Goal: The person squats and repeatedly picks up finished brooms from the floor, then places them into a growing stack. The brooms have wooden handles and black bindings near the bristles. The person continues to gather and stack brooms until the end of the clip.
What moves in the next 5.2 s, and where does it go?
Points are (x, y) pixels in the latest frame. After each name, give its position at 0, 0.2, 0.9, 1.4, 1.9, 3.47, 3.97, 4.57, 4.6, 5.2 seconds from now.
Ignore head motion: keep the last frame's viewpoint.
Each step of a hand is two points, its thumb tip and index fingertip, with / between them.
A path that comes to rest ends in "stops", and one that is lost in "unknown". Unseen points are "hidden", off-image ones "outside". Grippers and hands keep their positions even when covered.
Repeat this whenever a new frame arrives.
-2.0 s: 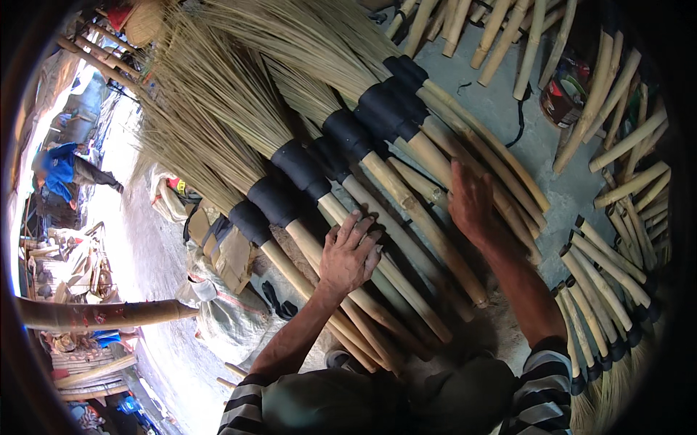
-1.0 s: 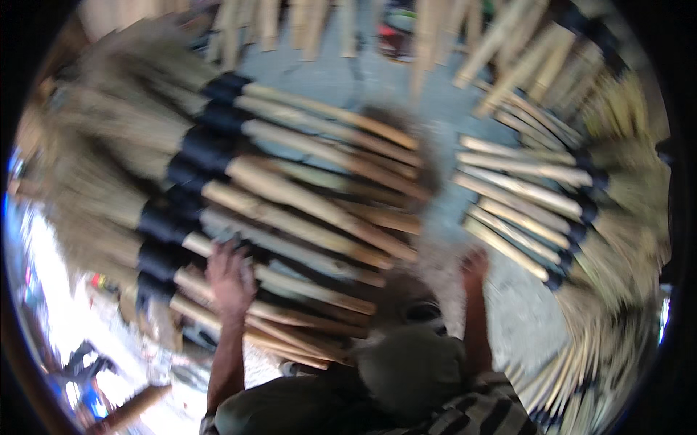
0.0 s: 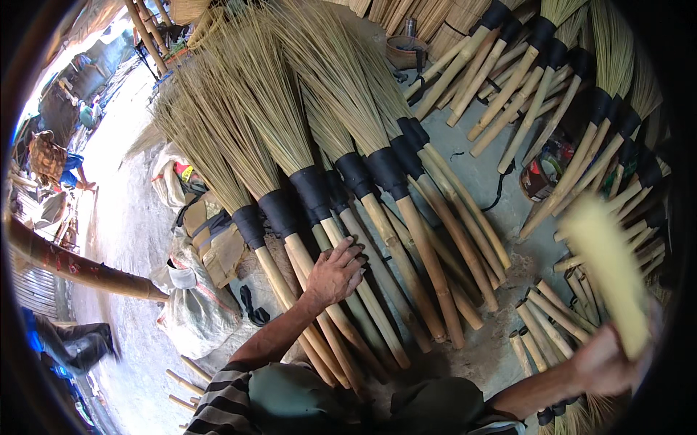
grass broom with wooden handle and black binding: (389, 174) (389, 174) (389, 174) (389, 174) (389, 174) (389, 174) (389, 174) (389, 174) (389, 174) (427, 151)
grass broom with wooden handle and black binding: (604, 261) (637, 334) (433, 141) (451, 148) stops
grass broom with wooden handle and black binding: hidden hidden hidden hidden hidden (573, 273) (475, 97) (444, 139) (445, 138) (462, 131)

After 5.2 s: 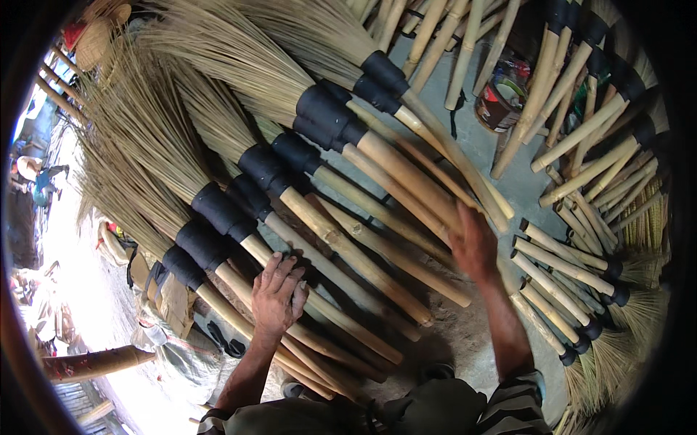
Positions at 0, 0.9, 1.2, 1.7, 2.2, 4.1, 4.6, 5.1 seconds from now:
grass broom with wooden handle and black binding: (335, 117) (362, 100) stops
grass broom with wooden handle and black binding: (386, 75) (387, 63) (390, 52) (362, 44) (304, 121) (317, 120) stops
grass broom with wooden handle and black binding: hidden hidden hidden hidden hidden (593, 399) (225, 155) (249, 147)
left hand: (298, 286)/(301, 272) (299, 286)/(302, 271) (301, 284)/(302, 270) (302, 286)/(303, 270) (294, 283)/(296, 269) (321, 284)/(330, 253) (313, 284)/(316, 252) (331, 242)/(339, 217)
right hand: (452, 231)/(459, 201) (480, 161)/(488, 147) (498, 167)/(494, 168) (454, 221)/(464, 190) (416, 213)/(418, 201) (629, 327)/(650, 276) (379, 263)/(377, 232) (386, 270)/(387, 253)

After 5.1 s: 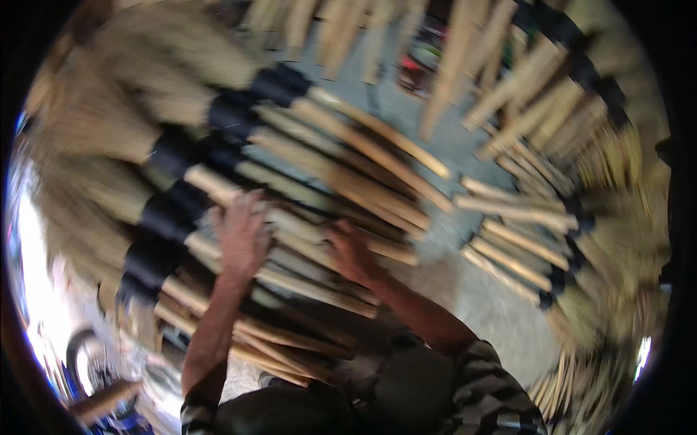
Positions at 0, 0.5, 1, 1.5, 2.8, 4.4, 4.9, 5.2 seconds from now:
grass broom with wooden handle and black binding: (584, 223) (586, 220) (593, 236) (596, 279) (143, 240) stops
grass broom with wooden handle and black binding: hidden hidden hidden hidden (571, 203) hidden (252, 4) (147, 182)
left hand: (266, 229)/(268, 204) (260, 229)/(261, 203) (268, 235)/(273, 203) (258, 241)/(247, 206) (153, 235)/(111, 230) (178, 245)/(127, 237) (175, 244)/(138, 227) (192, 239)/(186, 210)
right hand: (325, 248)/(324, 232) (501, 206)/(493, 208) (576, 239)/(573, 228) (488, 251)/(512, 225) (415, 270)/(413, 257) unknown

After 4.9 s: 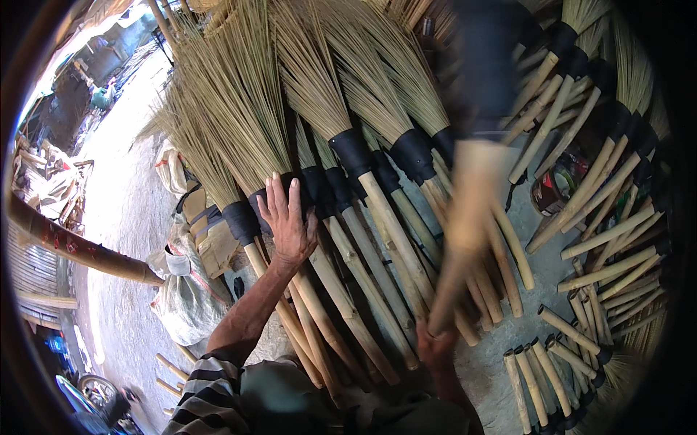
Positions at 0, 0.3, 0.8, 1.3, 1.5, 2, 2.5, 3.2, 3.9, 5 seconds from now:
grass broom with wooden handle and black binding: (482, 82) (320, 151) (312, 150) stops
grass broom with wooden handle and black binding: hidden hidden (583, 407) (579, 413) (580, 409) (578, 413) (607, 365) (426, 135) (429, 128) (429, 128)
grass broom with wooden handle and black binding: hidden hidden (606, 353) (606, 353) (606, 353) (606, 353) (606, 353) (606, 353) (607, 351) (595, 391)
left hand: (309, 212)/(294, 179) (326, 219)/(343, 195) (325, 216)/(328, 181) (326, 217)/(327, 180) (328, 222)/(328, 189) (310, 220)/(330, 193) (315, 223)/(338, 197) (318, 223)/(336, 199) (315, 212)/(316, 181) (315, 224)/(336, 199)
right hand: (420, 324)/(434, 311) (396, 329)/(408, 304) (456, 345)/(469, 329) (552, 370)/(547, 373) (550, 377)/(548, 378) (564, 376)/(559, 374) (615, 380)/(625, 356) (477, 253)/(488, 235) (547, 315)/(547, 311) (615, 360)/(629, 350)

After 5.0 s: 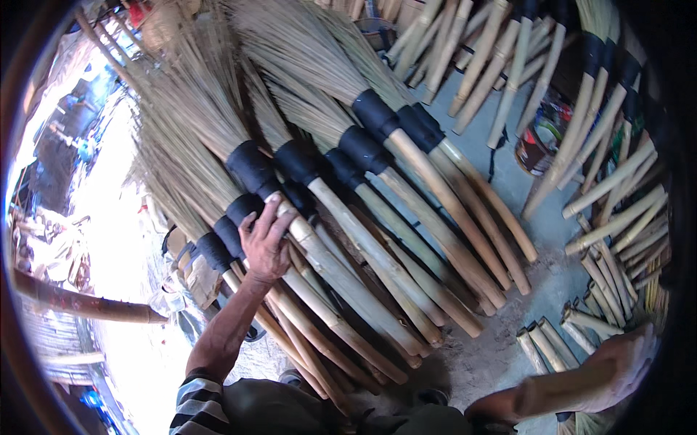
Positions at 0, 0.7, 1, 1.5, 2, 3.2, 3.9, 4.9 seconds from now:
grass broom with wooden handle and black binding: (615, 375) (322, 139) (336, 117) (354, 132) (337, 134) stops
grass broom with wooden handle and black binding: (629, 333) (629, 333) (629, 333) (629, 333) (631, 336) hidden (297, 179) (307, 178)
left hand: (280, 240)/(292, 212) (283, 239)/(293, 211) (281, 238)/(282, 209) (283, 233)/(278, 199) (281, 228)/(273, 193) (286, 233)/(280, 201) (286, 236)/(291, 204) (355, 249)/(362, 221)
right hand: (635, 338)/(651, 323) (417, 279)/(426, 251) (432, 258)/(433, 229) (421, 264)/(432, 238) (576, 310)/(584, 319) unknown

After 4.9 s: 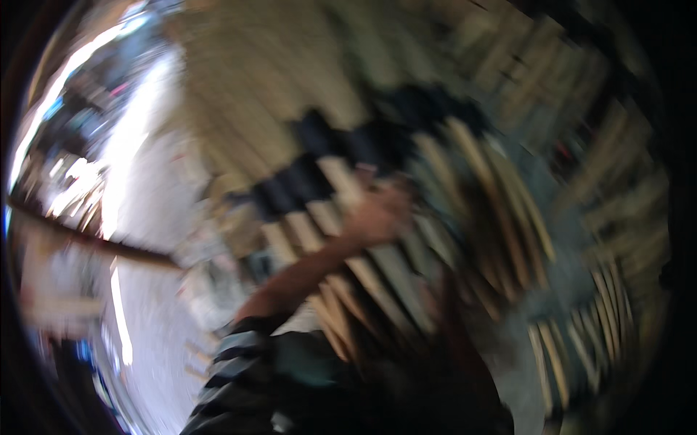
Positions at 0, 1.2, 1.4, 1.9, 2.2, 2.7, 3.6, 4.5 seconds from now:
grass broom with wooden handle and black binding: (372, 147) hidden hidden (349, 160) (368, 167) (349, 135) hidden hidden
grass broom with wooden handle and black binding: hidden (616, 383) (612, 389) hidden hidden (572, 39) (393, 96) (371, 106)
left hand: (399, 222)/(410, 196) (405, 225)/(399, 205) (410, 223)/(402, 209) (385, 224)/(390, 212) (408, 233)/(412, 224) (398, 187)/(390, 186) (424, 164)/(431, 149) (373, 154)/(374, 140)
right hand: (421, 280)/(435, 260) (577, 334)/(572, 337) (550, 369)/(546, 364) (619, 393)/(620, 393) unknown

